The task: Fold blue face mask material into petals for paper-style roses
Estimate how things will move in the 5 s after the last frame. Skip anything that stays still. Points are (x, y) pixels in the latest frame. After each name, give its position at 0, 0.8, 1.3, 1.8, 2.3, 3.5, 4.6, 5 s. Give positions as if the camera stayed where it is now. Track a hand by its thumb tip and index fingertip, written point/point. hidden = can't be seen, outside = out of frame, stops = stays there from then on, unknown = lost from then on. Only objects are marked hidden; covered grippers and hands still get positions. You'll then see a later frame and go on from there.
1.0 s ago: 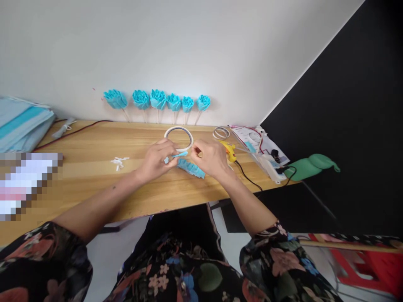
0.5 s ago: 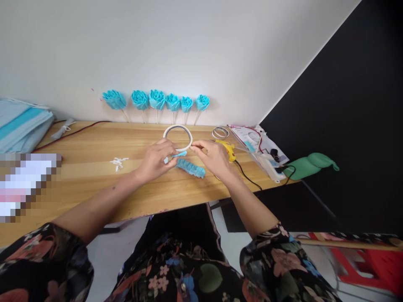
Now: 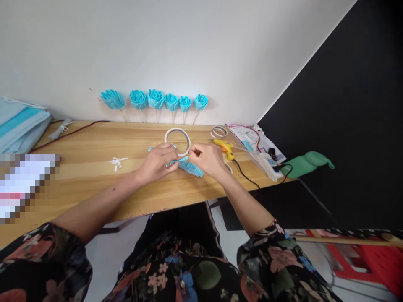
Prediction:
white tape roll: (178, 142) (180, 139) (179, 137) (177, 134) (180, 137) (175, 137) (189, 145) (189, 145)
white-handled scissors: (227, 168) (227, 168) (219, 162) (216, 160) (200, 155) (222, 162) (219, 159) (219, 159)
folded blue mask petal: (174, 161) (173, 147) (170, 143) (166, 139) (170, 143) (169, 143) (178, 146) (177, 154)
left hand: (180, 160)/(179, 163) (175, 150)/(170, 151) (171, 144)/(164, 147) (167, 139)/(160, 144) (172, 144)/(164, 148) (169, 142)/(163, 146) (181, 149)/(175, 153) (178, 156)/(171, 160)
right hand: (192, 153)/(192, 157) (214, 152)/(208, 149) (217, 163)/(216, 157) (205, 168)/(203, 149) (190, 164)/(196, 145) (220, 167)/(219, 162) (218, 147)/(215, 150) (188, 155)/(183, 154)

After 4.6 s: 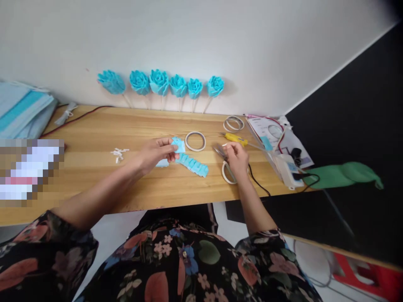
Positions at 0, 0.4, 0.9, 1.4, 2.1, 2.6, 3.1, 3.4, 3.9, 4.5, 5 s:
folded blue mask petal: (178, 145) (176, 155) (175, 156) (173, 152) (173, 142) stops
left hand: (181, 149)/(175, 152) (178, 157)/(169, 160) (178, 157)/(169, 159) (175, 153)/(168, 156) (171, 144)/(167, 152) (173, 148)/(168, 150) (174, 149)/(170, 152) (172, 149)/(169, 152) (170, 144)/(166, 148) stops
right hand: (228, 145)/(224, 146) (188, 158)/(182, 156) (183, 158)/(176, 158) (180, 162)/(173, 158) (177, 146)/(169, 134) (177, 148)/(172, 135) (176, 150)/(170, 136) (177, 148)/(172, 135) (182, 142)/(181, 144) (176, 147)/(175, 151) (178, 143)/(178, 147)

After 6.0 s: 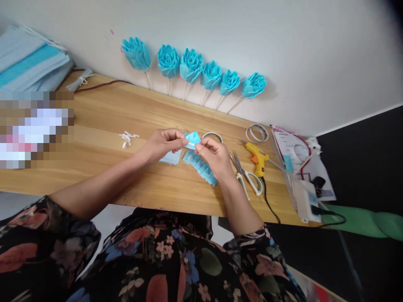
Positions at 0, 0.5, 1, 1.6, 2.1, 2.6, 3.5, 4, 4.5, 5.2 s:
folded blue mask petal: (193, 140) (193, 138) (192, 139) (191, 139) (194, 136) (204, 130) (201, 134) (200, 138) (215, 134) (207, 144)
left hand: (189, 141)/(182, 147) (188, 145)/(189, 148) (187, 145)/(186, 149) (187, 145)/(186, 148) (183, 140)/(182, 144) (143, 113)/(139, 117) (188, 135)/(188, 135) (200, 132)/(194, 136) (191, 130)/(183, 132) (190, 133)/(188, 129)
right hand: (194, 145)/(196, 152) (195, 145)/(196, 151) (194, 146)/(194, 153) (193, 147)/(194, 153) (198, 142)/(199, 148) (206, 135)/(205, 140) (203, 139)/(203, 144) (214, 132)/(204, 135) (226, 128)/(220, 132) (214, 136)/(212, 138)

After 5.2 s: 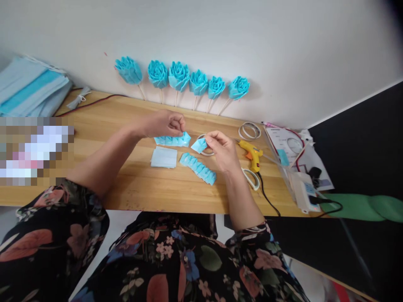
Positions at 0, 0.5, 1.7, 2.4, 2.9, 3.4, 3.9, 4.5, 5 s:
folded blue mask petal: (199, 145) (194, 150) hidden (174, 136) (175, 134) stops
left hand: (184, 137)/(182, 133) (185, 142)/(197, 130) (158, 121)/(168, 121) (163, 136)/(171, 137) (165, 136)/(173, 138) (170, 139)/(170, 140) (168, 139)/(170, 141) (167, 140)/(175, 139) (167, 139)/(175, 139)
right hand: (205, 137)/(205, 140) (196, 142)/(196, 139) (192, 132)/(185, 127) (189, 138)/(176, 136) (184, 140)/(174, 140) (186, 135)/(176, 135) (195, 140)/(182, 138) (186, 144)/(176, 144) (189, 143)/(178, 140)

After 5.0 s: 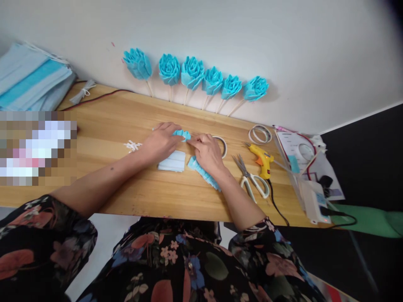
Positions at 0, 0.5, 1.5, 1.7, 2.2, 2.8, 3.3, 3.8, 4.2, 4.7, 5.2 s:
right hand: (197, 145)/(186, 142) (202, 142)/(188, 136) (195, 135)/(184, 138) (198, 133)/(187, 133) (201, 135)/(190, 136) (195, 137)/(184, 138) (199, 135)/(189, 136) (199, 138)/(189, 142) (198, 137)/(188, 141) (196, 136)/(185, 137) (199, 136)/(188, 134)

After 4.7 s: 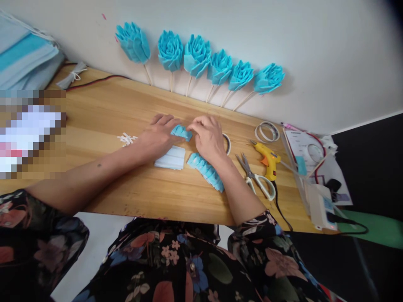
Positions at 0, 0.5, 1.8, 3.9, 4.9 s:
wooden stick: hidden hidden hidden (354, 135) (161, 77)
left hand: (178, 137)/(182, 140) (173, 132)/(179, 138) (171, 127)/(176, 127) (158, 101)/(163, 107) (148, 131)/(158, 133)
right hand: (197, 131)/(186, 131) (201, 131)/(189, 128) (232, 127)/(217, 117) (351, 118)/(357, 107) (162, 54)/(159, 93)

